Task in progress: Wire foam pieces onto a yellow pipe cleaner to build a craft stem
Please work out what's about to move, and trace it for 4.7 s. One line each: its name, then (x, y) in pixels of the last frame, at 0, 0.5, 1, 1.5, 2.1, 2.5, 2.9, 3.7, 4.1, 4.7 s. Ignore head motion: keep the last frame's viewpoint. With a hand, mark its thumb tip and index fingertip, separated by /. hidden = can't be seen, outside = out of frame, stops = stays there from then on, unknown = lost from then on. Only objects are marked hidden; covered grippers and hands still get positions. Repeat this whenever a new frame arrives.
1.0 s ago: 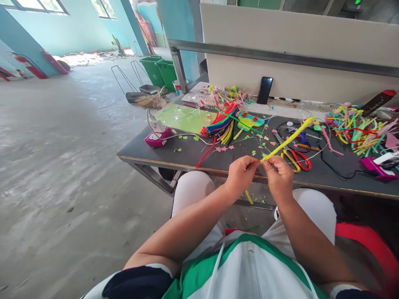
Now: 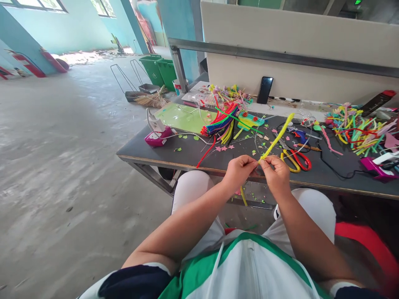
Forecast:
left hand: (258, 163)/(257, 167) (260, 164)/(256, 168) (255, 162)/(254, 166) (258, 166)/(261, 169) (260, 163)/(259, 168) (261, 166)/(261, 170) (266, 174)/(265, 176) (256, 167)/(260, 169) stops
right hand: (262, 161)/(261, 163) (261, 162)/(260, 166) (259, 160)/(260, 160) (261, 160)/(261, 161) (261, 161)/(260, 161) (261, 162)/(261, 162) (265, 169)/(264, 168) (261, 161)/(261, 165) stops

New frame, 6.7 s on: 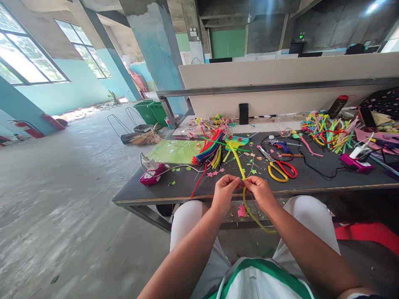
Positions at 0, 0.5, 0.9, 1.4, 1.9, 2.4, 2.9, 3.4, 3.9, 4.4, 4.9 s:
yellow pipe cleaner stem with thin wires and foam pieces: (243, 176) (243, 176) (238, 184) (240, 182) (250, 173) (247, 174) (247, 175) (255, 172) (264, 165) (251, 174) (237, 170)
left hand: (240, 179)/(240, 182) (238, 178)/(239, 178) (211, 164)/(210, 156) (208, 163)/(206, 157) (252, 182)/(251, 179) (248, 183)/(248, 178) (244, 180)/(245, 178) (247, 186)/(247, 178) (249, 186)/(242, 163) (246, 187)/(252, 181) (230, 171)/(232, 171)
right hand: (244, 181)/(244, 187) (245, 181)/(244, 187) (240, 188)/(240, 193) (241, 186)/(241, 191) (250, 177)/(248, 181) (247, 178)/(247, 183) (245, 182)/(244, 181) (256, 171)/(255, 175) (264, 166)/(265, 170) (250, 179)/(250, 182) (242, 182)/(242, 175)

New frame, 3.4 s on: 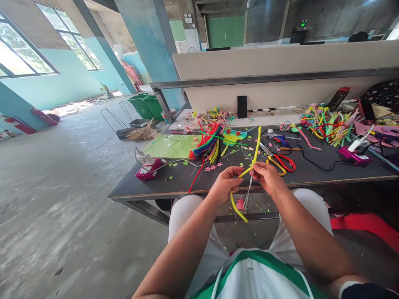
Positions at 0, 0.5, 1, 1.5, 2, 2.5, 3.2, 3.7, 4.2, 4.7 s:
yellow pipe cleaner stem with thin wires and foam pieces: (252, 165) (261, 158) (248, 168) (234, 163) (244, 170) (277, 158) (260, 164) (256, 165) (249, 169) (244, 172)
left hand: (244, 179)/(244, 171) (246, 180)/(239, 156) (243, 181)/(249, 174) (226, 165)/(228, 165) (240, 170)/(239, 170) (260, 192)/(267, 193) (252, 179)/(254, 177) (249, 178)/(253, 173) (243, 175)/(244, 178) (241, 177)/(241, 178)
right hand: (253, 165)/(253, 168) (262, 160)/(262, 164) (247, 173)/(247, 176) (239, 176)/(238, 169) (242, 174)/(247, 170) (270, 161)/(275, 163) (255, 166)/(259, 168) (251, 167)/(253, 170) (246, 172)/(246, 173) (243, 175)/(246, 174)

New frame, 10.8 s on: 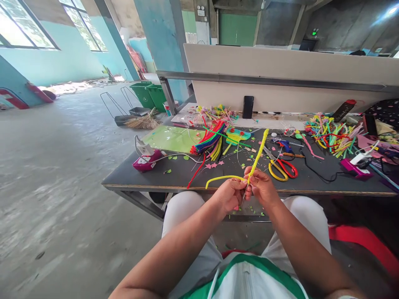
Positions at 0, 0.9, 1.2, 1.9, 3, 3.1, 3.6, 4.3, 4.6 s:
yellow pipe cleaner stem with thin wires and foam pieces: (250, 176) (253, 172) (253, 173) (252, 172) (245, 169) (245, 169) (248, 171) (250, 171) (251, 172)
left hand: (250, 183)/(250, 185) (246, 179)/(247, 179) (249, 178)/(248, 180) (249, 178)/(248, 180) (244, 174)/(243, 176) (245, 175)/(244, 176) (247, 176)/(247, 178) (249, 178)/(249, 179) (250, 180)/(250, 181)
right hand: (250, 178)/(248, 178) (249, 176)/(251, 175) (250, 176)/(250, 175) (249, 175)/(249, 176) (252, 171)/(250, 167) (251, 171)/(250, 168) (247, 175)/(247, 173) (248, 175)/(248, 175) (249, 177)/(249, 176)

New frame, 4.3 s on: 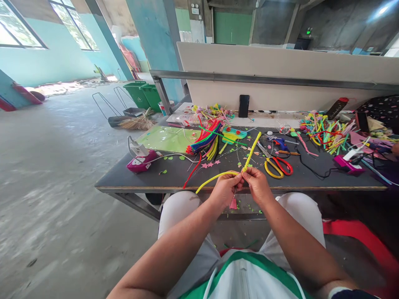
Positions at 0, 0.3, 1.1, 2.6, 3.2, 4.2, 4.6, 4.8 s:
yellow pipe cleaner stem with thin wires and foam pieces: (244, 169) (246, 170) (248, 175) (249, 174) (245, 172) (248, 174) (251, 178) (248, 174)
left hand: (244, 176)/(244, 177) (244, 178)/(244, 179) (247, 182)/(246, 185) (248, 183)/(248, 184) (245, 179)/(244, 181) (246, 182)/(245, 183) (251, 188)/(251, 189) (247, 182)/(246, 184)
right hand: (243, 173)/(243, 173) (244, 175)/(244, 174) (246, 179)/(244, 176) (250, 177)/(248, 179) (244, 173)/(242, 175) (246, 175)/(245, 179) (251, 182)/(248, 186) (255, 171)/(248, 167)

